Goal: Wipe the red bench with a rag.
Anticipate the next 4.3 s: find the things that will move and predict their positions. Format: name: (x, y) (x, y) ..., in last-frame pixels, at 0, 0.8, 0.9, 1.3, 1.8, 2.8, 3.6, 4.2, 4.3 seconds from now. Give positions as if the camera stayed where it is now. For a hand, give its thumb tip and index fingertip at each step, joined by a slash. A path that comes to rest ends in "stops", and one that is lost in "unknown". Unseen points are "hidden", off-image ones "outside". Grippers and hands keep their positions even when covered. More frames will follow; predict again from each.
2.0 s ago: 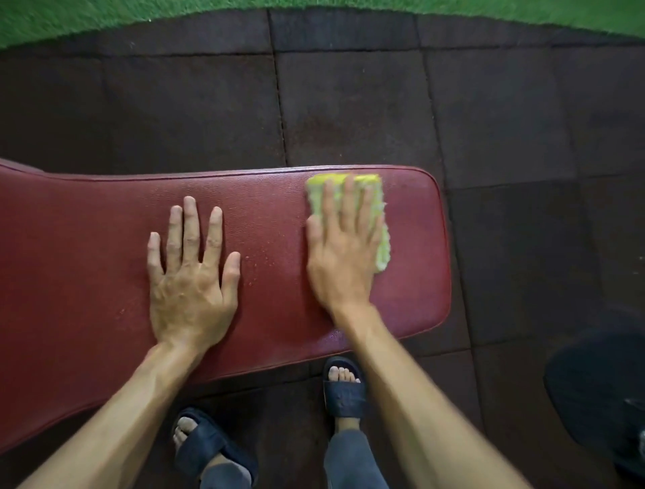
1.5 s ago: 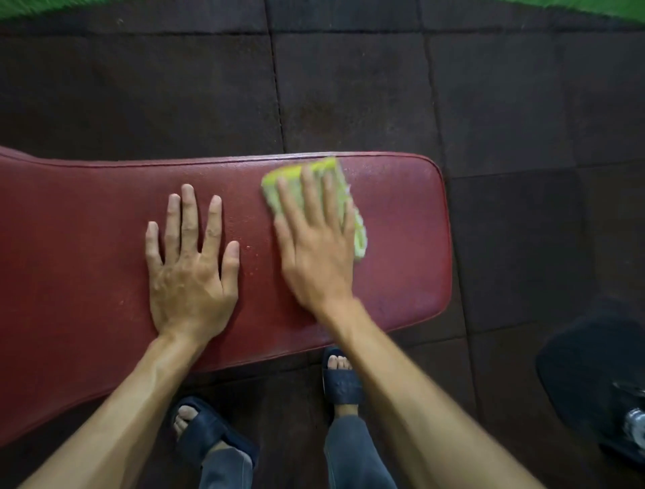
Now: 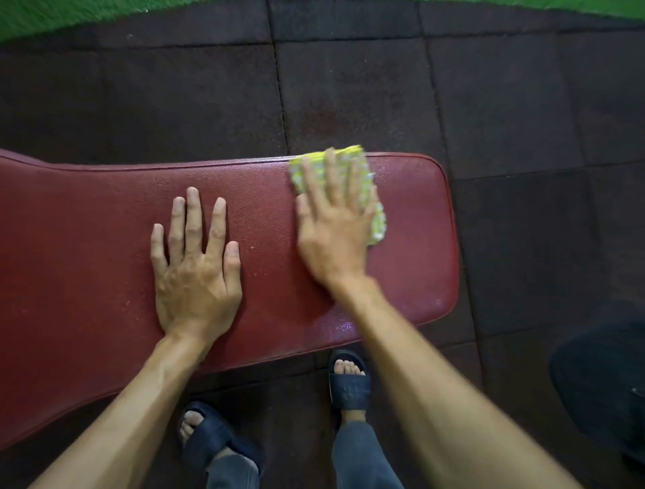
yellow-green striped rag: (339, 196) (180, 301) (238, 308) (143, 313) (128, 339) (42, 363) outside outside outside
left hand: (226, 243)/(208, 201) (209, 300)/(175, 256) (271, 297)/(247, 253) (198, 311)/(167, 265) (161, 344)/(138, 293) (80, 373)/(64, 317) outside outside outside
right hand: (310, 194)/(316, 159) (337, 232)/(352, 194) (336, 234)/(350, 194) (330, 236)/(348, 196) (237, 246)/(259, 203) (153, 268)/(165, 222) (68, 263)/(94, 216) outside/(7, 219) outside

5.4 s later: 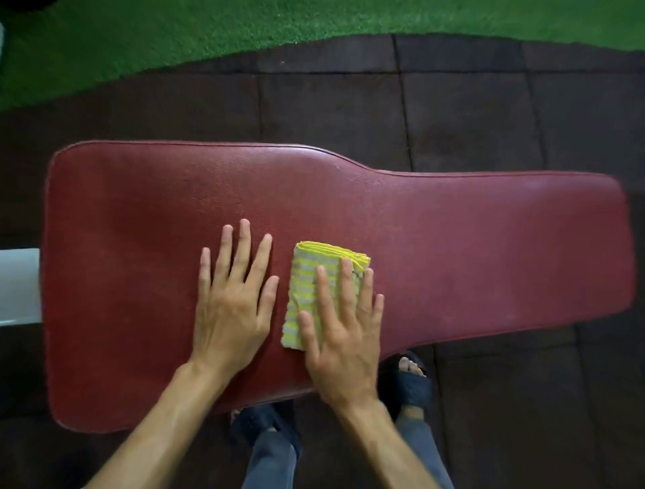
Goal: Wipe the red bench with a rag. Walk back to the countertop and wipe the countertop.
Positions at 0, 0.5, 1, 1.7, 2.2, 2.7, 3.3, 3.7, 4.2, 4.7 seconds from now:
yellow-green striped rag: (324, 296) (454, 294) (610, 248) (617, 247) (614, 217) (579, 271) outside outside outside outside
left hand: (269, 278)/(259, 237) (381, 251)/(373, 212) (500, 227)/(493, 193) (516, 218)/(506, 181) (514, 217)/(509, 181) (511, 248)/(505, 212) outside/(606, 360) outside outside outside
right hand: (306, 312)/(327, 270) (450, 300)/(458, 265) (590, 246)/(604, 232) (606, 236)/(617, 214) (597, 222)/(610, 202) (548, 260)/(585, 235) outside outside outside outside

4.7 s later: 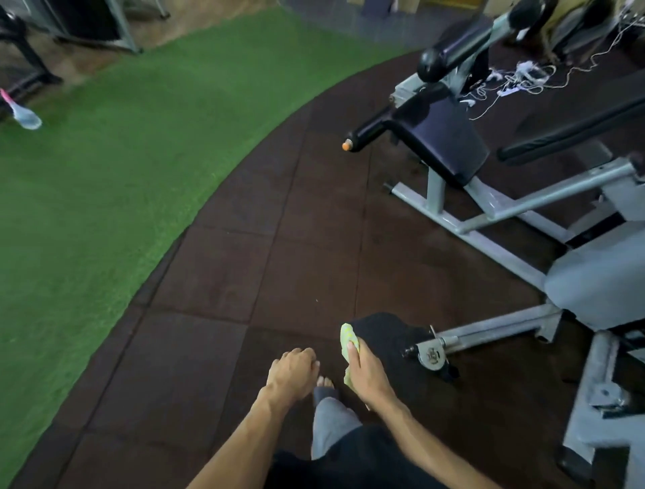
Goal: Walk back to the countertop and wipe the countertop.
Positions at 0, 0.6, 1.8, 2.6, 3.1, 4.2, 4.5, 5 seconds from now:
yellow-green striped rag: (349, 346) (311, 142) (354, 4) outside outside outside stops
left hand: (314, 350)/(311, 352) (290, 147)/(289, 154) (346, 4)/(344, 11) outside outside outside outside outside
right hand: (348, 335)/(346, 330) (310, 134)/(308, 143) outside/(354, 5) outside outside outside outside outside

